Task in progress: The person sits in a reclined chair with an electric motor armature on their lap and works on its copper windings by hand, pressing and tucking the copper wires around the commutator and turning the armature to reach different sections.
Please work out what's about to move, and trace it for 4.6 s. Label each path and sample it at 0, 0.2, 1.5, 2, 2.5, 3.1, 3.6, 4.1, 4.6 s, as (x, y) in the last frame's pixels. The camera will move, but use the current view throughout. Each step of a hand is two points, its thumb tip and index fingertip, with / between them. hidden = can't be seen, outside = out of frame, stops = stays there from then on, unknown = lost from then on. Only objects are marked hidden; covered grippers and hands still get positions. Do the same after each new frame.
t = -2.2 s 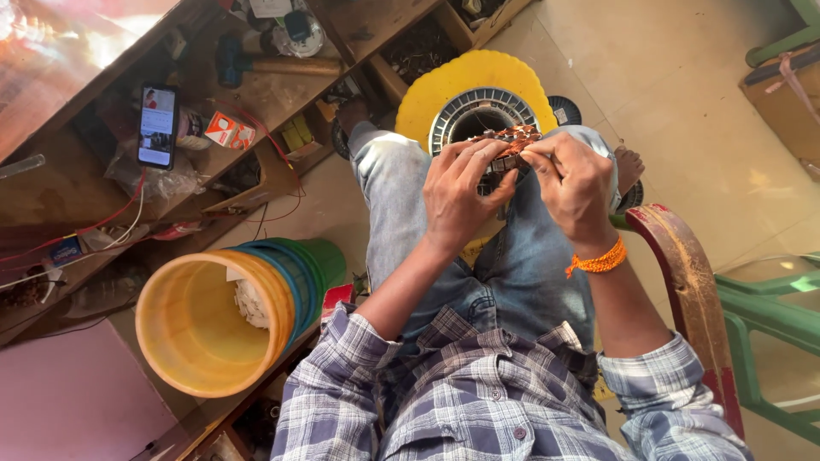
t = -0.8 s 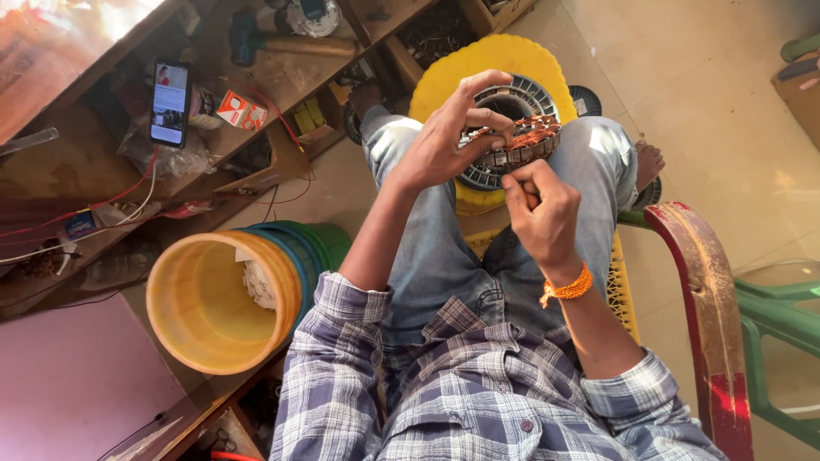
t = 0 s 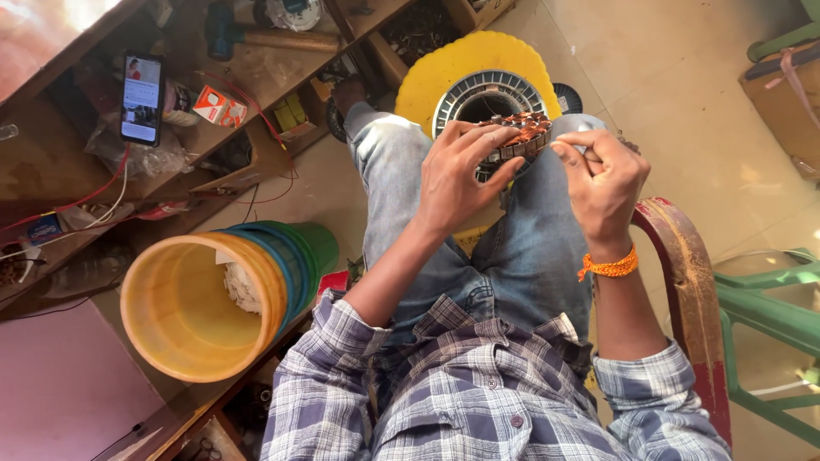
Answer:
thin copper wire strand: (552, 142) (539, 127) (504, 171) (532, 179) (566, 118) (498, 100) (498, 142) (515, 168) (556, 132)
left hand: (519, 164)/(512, 128) (517, 161)/(512, 127) (488, 136)/(491, 95) (498, 149)/(500, 114) (517, 161)/(510, 125) (512, 142)/(480, 85) (491, 135)/(485, 58) (500, 154)/(505, 104) (522, 158)/(519, 124)
right hand: (557, 141)/(569, 142) (545, 128)/(551, 125) (506, 171)/(511, 180) (535, 179)/(535, 182) (569, 117)/(580, 116) (505, 98)/(509, 93) (505, 144)/(511, 140) (515, 165)/(521, 171) (560, 130)/(571, 129)

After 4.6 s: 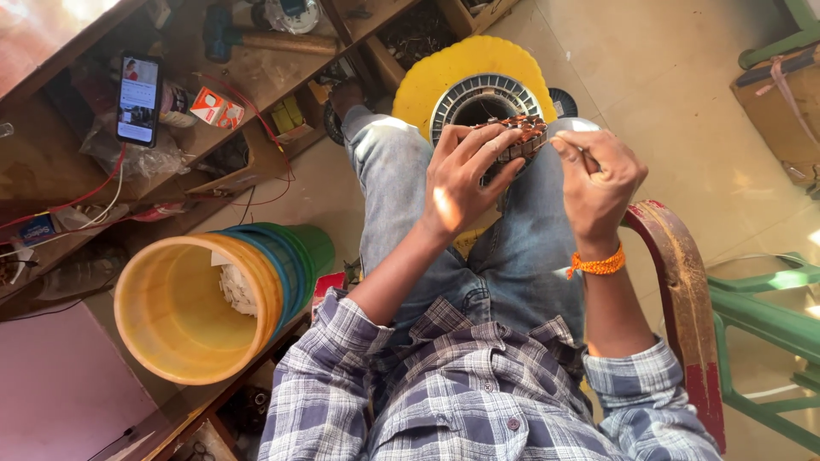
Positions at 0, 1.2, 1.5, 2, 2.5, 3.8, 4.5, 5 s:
thin copper wire strand: (552, 138) (489, 172) (499, 181) (550, 162) (528, 121) (539, 171) (508, 117) (505, 130)
left hand: (519, 164)/(516, 130) (487, 141)/(489, 65) (489, 140)/(489, 89) (516, 171)/(514, 126) (519, 163)/(508, 127) (503, 163)/(506, 121) (512, 148)/(481, 91) (495, 142)/(482, 57)
right hand: (556, 137)/(566, 136) (490, 174)/(500, 173) (500, 182)/(504, 187) (554, 163)/(561, 161) (534, 122)/(540, 117) (540, 172)/(544, 175) (513, 115)/(520, 110) (509, 133)/(517, 130)

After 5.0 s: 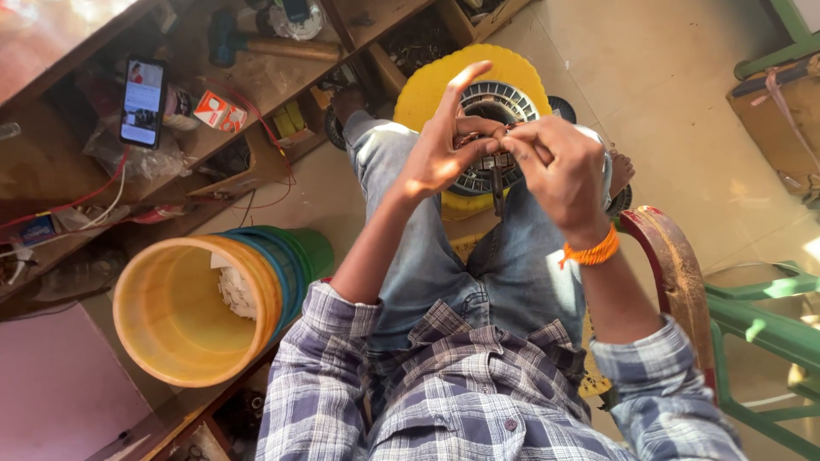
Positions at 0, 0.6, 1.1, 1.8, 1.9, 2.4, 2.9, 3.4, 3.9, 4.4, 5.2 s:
thin copper wire strand: (504, 137) (493, 190) (533, 179) (530, 131) (523, 127) (511, 115) (486, 182) (525, 180) (546, 146) (527, 124) (561, 151)
left hand: (494, 149)/(482, 66) (483, 149)/(487, 111) (495, 163)/(494, 128) (514, 173)/(512, 116) (516, 171)/(512, 116) (511, 136)/(477, 56) (490, 150)/(490, 96) (492, 160)/(494, 130) (508, 170)/(508, 139) stops
right hand: (507, 140)/(516, 137) (496, 192)/(495, 193) (536, 177)/(538, 184) (531, 132)/(544, 131) (524, 126)/(536, 123) (515, 115)/(522, 109) (486, 181)/(493, 182) (525, 177)/(530, 184) (552, 146)/(557, 144) (531, 124)/(532, 120) (570, 152)/(568, 146)

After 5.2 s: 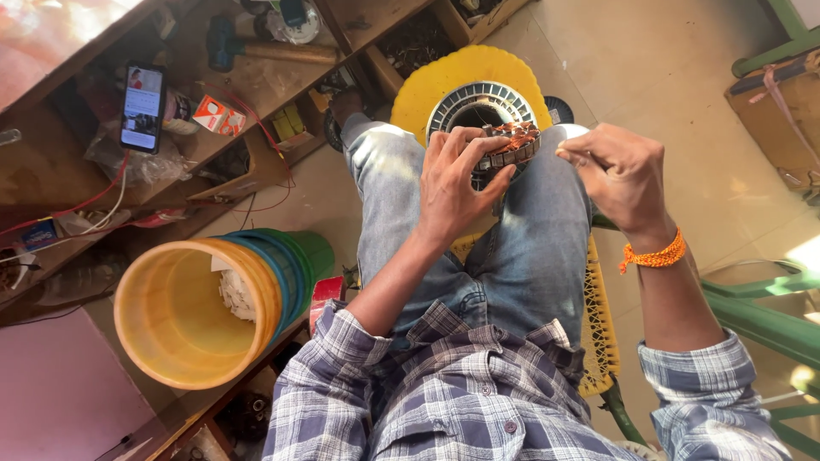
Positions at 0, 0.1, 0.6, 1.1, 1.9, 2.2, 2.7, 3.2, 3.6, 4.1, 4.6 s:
thin copper wire strand: (557, 150) (552, 143) (512, 121) (542, 157) (505, 115) (498, 111) (489, 179) (539, 170) (548, 155) (525, 138) (498, 112)
left hand: (510, 170)/(504, 138) (510, 171)/(503, 139) (512, 170)/(503, 140) (515, 169)/(504, 142) (523, 169)/(505, 140) (509, 133)/(463, 62) (484, 153)/(484, 75) (494, 164)/(493, 109) (512, 171)/(505, 135) (513, 169)/(503, 133) (503, 135)/(453, 68)
right hand: (566, 150)/(564, 144) (563, 144)/(561, 138) (516, 119)/(517, 114) (551, 159)/(549, 150) (511, 116)/(510, 107) (506, 110)/(507, 102) (493, 179)/(498, 184) (540, 170)/(546, 176) (550, 155)/(558, 155) (529, 137)/(536, 132) (502, 110)/(507, 104)

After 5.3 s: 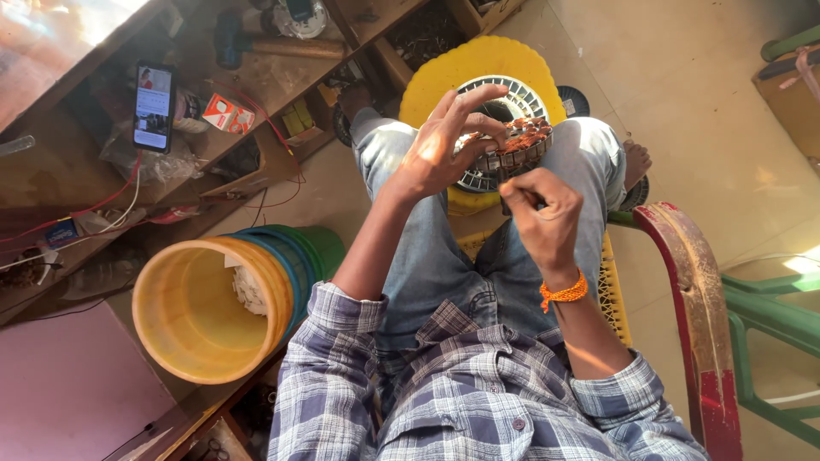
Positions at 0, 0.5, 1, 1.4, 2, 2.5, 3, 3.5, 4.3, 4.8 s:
thin copper wire strand: (502, 186) (561, 146) (518, 114) (502, 141) (550, 175) (547, 142) (514, 122) (511, 138) (546, 166) (553, 151)
left hand: (496, 147)/(499, 87) (522, 170)/(522, 132) (526, 167)/(489, 93) (496, 144)/(474, 56) (504, 156)/(515, 110) (524, 170)/(519, 132) (517, 147)/(482, 89) (501, 144)/(495, 55) (502, 153)/(508, 113) (524, 170)/(515, 132)
right hand: (502, 182)/(511, 188) (564, 145)/(573, 144) (523, 113)/(528, 107) (507, 138)/(518, 137) (548, 175)/(554, 181) (553, 142)/(565, 141) (518, 122)/(528, 117) (515, 138)/(522, 133) (549, 165)/(555, 170) (555, 152)/(566, 151)

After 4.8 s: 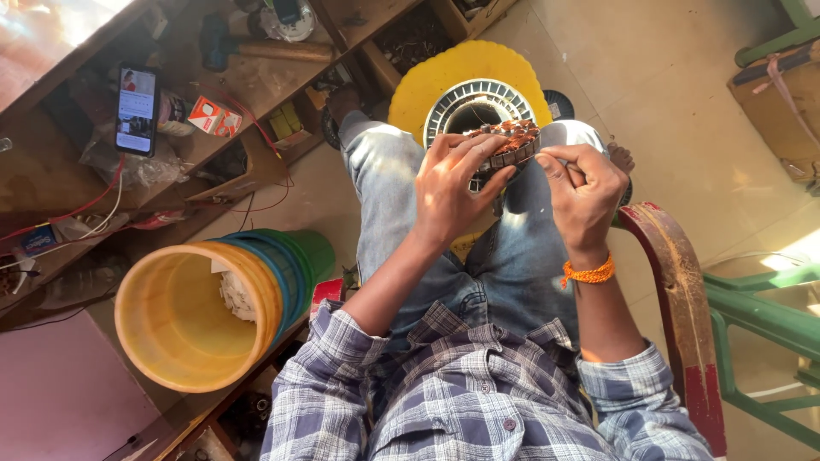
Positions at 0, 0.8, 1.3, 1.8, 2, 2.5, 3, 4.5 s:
thin copper wire strand: (538, 154) (506, 126) (508, 120) (494, 132) (490, 165) (515, 173) (538, 158) (513, 134)
left hand: (511, 172)/(501, 134) (506, 146)/(504, 136) (504, 129)/(497, 111) (493, 143)/(488, 64) (486, 144)/(485, 82) (482, 141)/(470, 98) (512, 171)/(507, 131) (511, 170)/(503, 139)
right hand: (540, 154)/(551, 153) (512, 124)/(515, 119) (510, 120)/(516, 112) (500, 132)/(507, 126) (492, 167)/(500, 166) (517, 175)/(523, 179) (539, 158)/(548, 158) (515, 135)/(524, 127)

